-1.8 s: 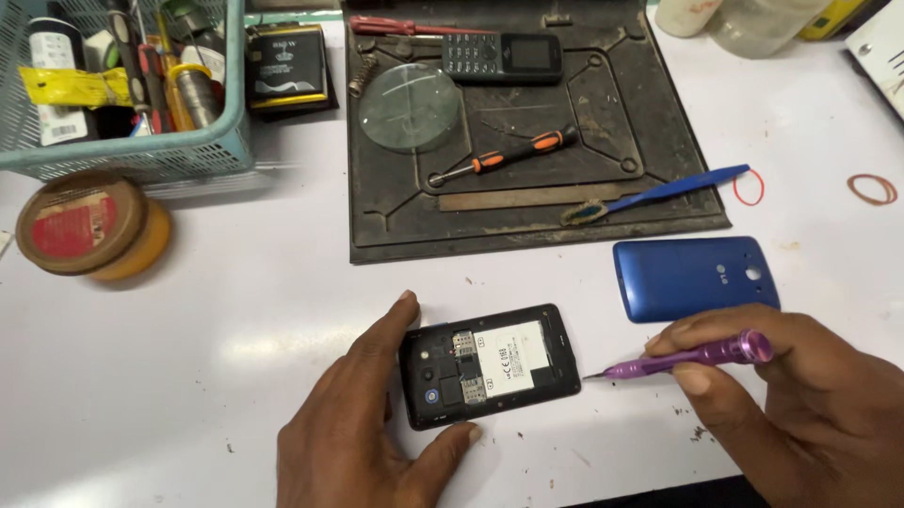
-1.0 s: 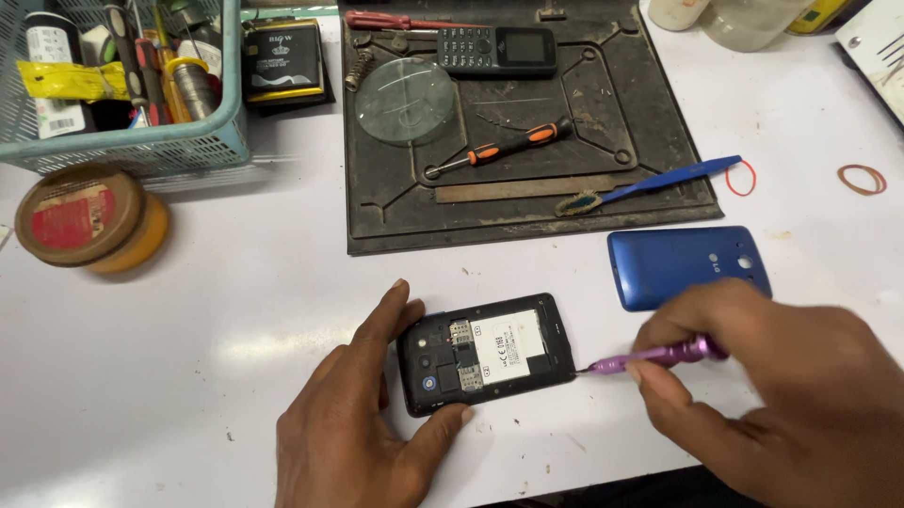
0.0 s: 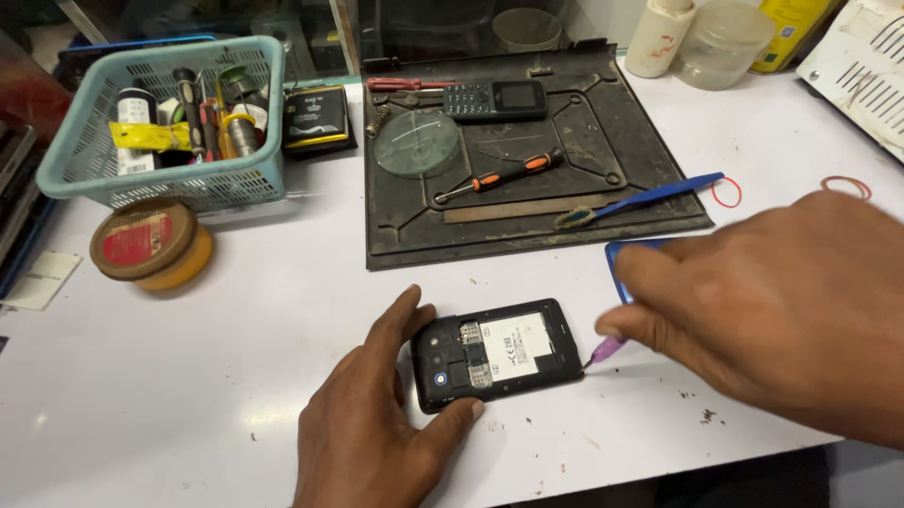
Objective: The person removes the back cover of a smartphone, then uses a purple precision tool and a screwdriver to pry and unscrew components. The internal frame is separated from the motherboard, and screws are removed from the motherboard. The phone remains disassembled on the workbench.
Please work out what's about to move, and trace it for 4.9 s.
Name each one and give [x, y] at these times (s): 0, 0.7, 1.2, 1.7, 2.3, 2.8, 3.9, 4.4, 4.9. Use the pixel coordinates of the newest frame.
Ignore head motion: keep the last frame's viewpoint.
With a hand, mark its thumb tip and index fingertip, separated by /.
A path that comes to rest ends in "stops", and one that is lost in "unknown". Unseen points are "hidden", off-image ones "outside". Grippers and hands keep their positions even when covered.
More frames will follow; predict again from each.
black smartphone without back cover: [497, 354] [518, 351] [527, 351] [526, 350] [517, 352] [515, 352] [514, 351] [519, 351] [517, 340]
purple precision screwdriver: [610, 347] [592, 373] [630, 378] [621, 381] [650, 355] [613, 376] [656, 363] [745, 356] [719, 368]
left hand: [467, 420]/[404, 292] [533, 404]/[519, 323] [539, 410]/[520, 316] [540, 408]/[522, 313] [529, 410]/[515, 316] [528, 414]/[511, 318] [528, 411]/[511, 317] [527, 403]/[506, 312] [524, 391]/[505, 309]
right hand: [646, 336]/[674, 303] [615, 394]/[609, 360] [677, 394]/[652, 370] [666, 418]/[653, 376] [629, 389]/[642, 317] [645, 400]/[646, 359] [664, 393]/[645, 346] [758, 347]/[771, 343] [757, 321]/[728, 333]

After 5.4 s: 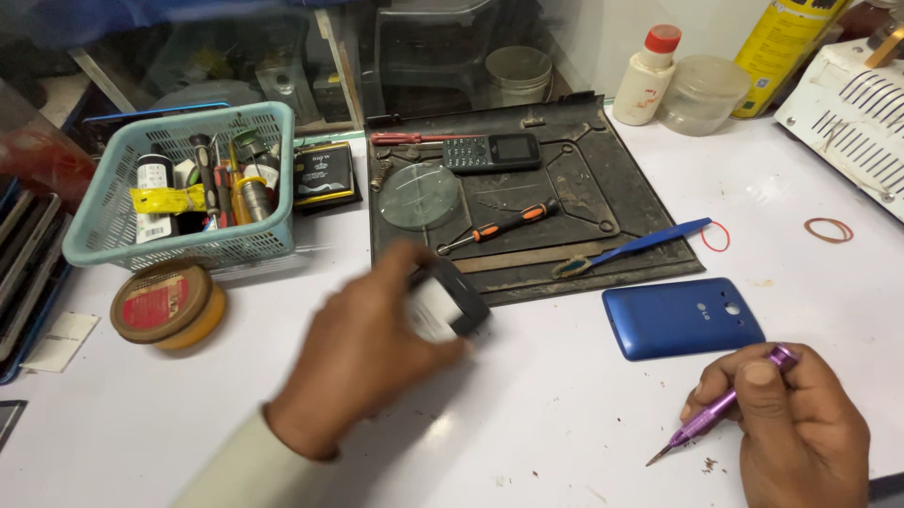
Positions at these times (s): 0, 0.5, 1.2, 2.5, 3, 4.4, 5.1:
black smartphone without back cover: [434, 303] [403, 246] [390, 235] [534, 423] [551, 423] [538, 424] [525, 419]
purple precision screwdriver: [720, 408] [717, 408] [721, 407] [683, 347] [668, 353] [641, 351] [673, 378]
left hand: [464, 351]/[431, 259] [363, 272]/[384, 249] [371, 255]/[377, 234] [556, 469]/[545, 379] [539, 398]/[547, 389] [559, 476]/[547, 379] [462, 472]/[486, 380]
right hand: [755, 358]/[723, 376] [749, 361]/[719, 380] [753, 357]/[722, 377] [688, 345]/[714, 305] [665, 357]/[686, 323] [652, 378]/[650, 348] [678, 391]/[684, 364]

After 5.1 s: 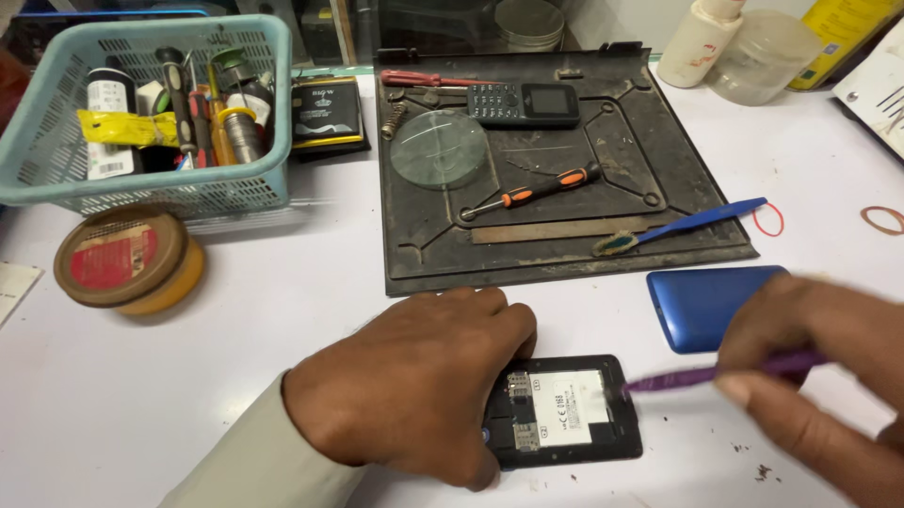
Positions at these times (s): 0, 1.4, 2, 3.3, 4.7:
purple precision screwdriver: [720, 374] [592, 447] [589, 439] [592, 442] [607, 434]
left hand: [481, 468]/[508, 365] [502, 485]/[513, 370] stops
right hand: [723, 389]/[736, 360] [631, 482]/[639, 432] [635, 452]/[658, 395] [669, 469]/[628, 426] [652, 464]/[646, 410]

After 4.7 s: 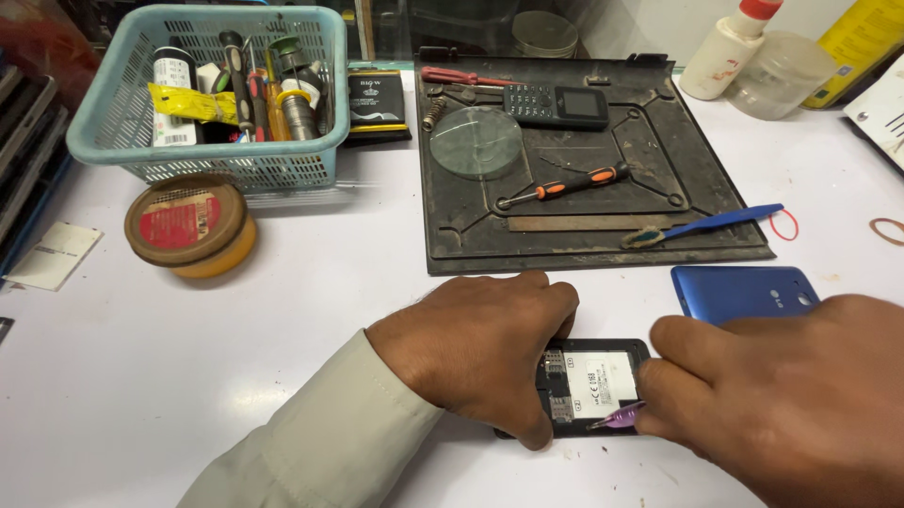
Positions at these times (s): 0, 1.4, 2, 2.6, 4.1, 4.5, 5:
black smartphone without back cover: [579, 388] [580, 389] [578, 389] [578, 388] [592, 402] [599, 412] [601, 414]
purple precision screwdriver: [626, 416] [649, 404] [688, 397] [669, 419] [768, 335] [687, 347] [681, 344]
left hand: [530, 451]/[543, 348] [564, 449]/[557, 345] [565, 446]/[556, 345] [563, 447]/[551, 347] [546, 457]/[563, 360] [554, 450]/[571, 362] [558, 455]/[572, 365]
right hand: [669, 443]/[663, 395] [648, 451]/[653, 369] [674, 477]/[637, 410] [690, 484]/[645, 441] [785, 345]/[790, 310] [718, 368]/[709, 347] [714, 360]/[705, 343]

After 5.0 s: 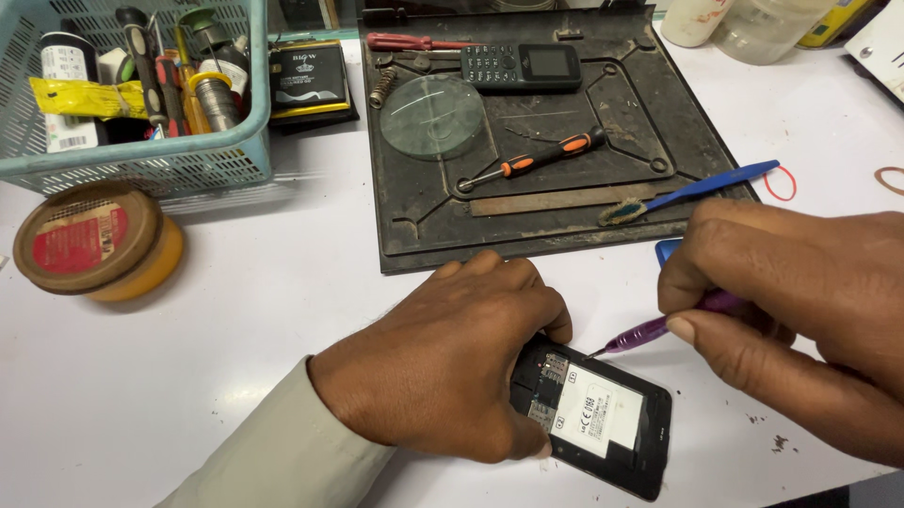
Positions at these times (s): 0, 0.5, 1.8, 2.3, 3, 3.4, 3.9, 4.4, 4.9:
black smartphone without back cover: [579, 409] [578, 409] [575, 406] [573, 405] [574, 379] [577, 313] [592, 330] [585, 328] [577, 337]
purple precision screwdriver: [667, 323] [619, 342] [627, 339] [649, 329] [606, 341] [740, 325] [760, 380] [728, 395] [695, 380]
left hand: [534, 458]/[548, 357] [533, 456]/[544, 356] [533, 454]/[543, 354] [535, 458]/[542, 355] [534, 438]/[530, 330] [565, 330]/[553, 294] [571, 342]/[564, 324] [566, 342]/[560, 322] [559, 341]/[558, 320]
right hand: [702, 339]/[692, 320] [672, 362]/[654, 335] [650, 413]/[598, 315] [680, 366]/[652, 342] [675, 381]/[632, 336] [748, 333]/[787, 289] [744, 396]/[788, 341] [711, 418]/[738, 383] [704, 405]/[722, 394]

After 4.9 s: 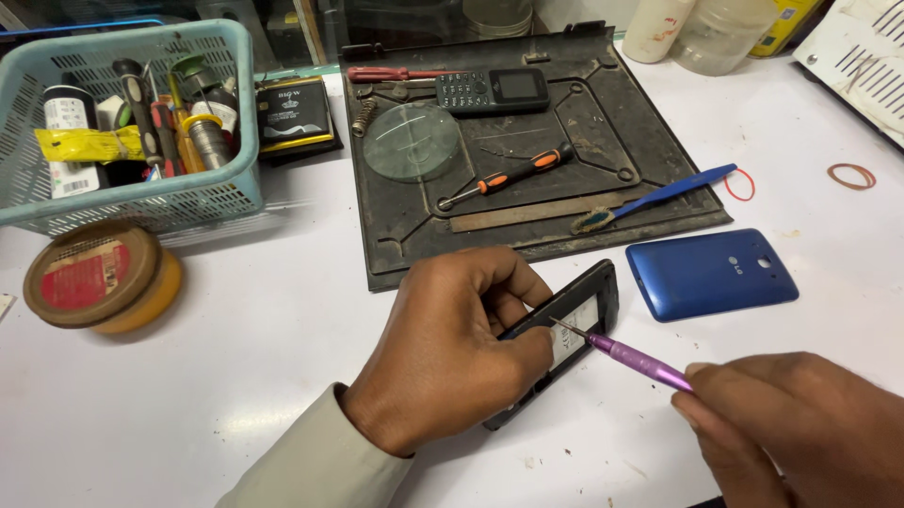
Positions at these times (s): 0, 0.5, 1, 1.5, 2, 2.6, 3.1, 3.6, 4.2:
black smartphone without back cover: [555, 340] [555, 341] [555, 341] [554, 336] [552, 337] [644, 341] [627, 362] [618, 358] [614, 363]
purple precision screwdriver: [664, 373] [681, 384] [667, 374] [765, 333] [665, 336] hidden hidden [627, 321] [627, 321]
left hand: [539, 345]/[538, 325] [539, 342]/[537, 324] [541, 346]/[541, 323] [538, 316]/[532, 292] [530, 294]/[549, 266] [545, 259]/[564, 249] [558, 307]/[582, 247] [565, 305]/[588, 264] [563, 307]/[571, 279]
right hand: [680, 398]/[696, 385] [674, 416]/[727, 368] [689, 401]/[695, 381] [728, 356]/[736, 338] [668, 346]/[677, 324] [642, 406]/[637, 291] [607, 449]/[628, 338] [579, 438]/[618, 327] [588, 442]/[613, 348]

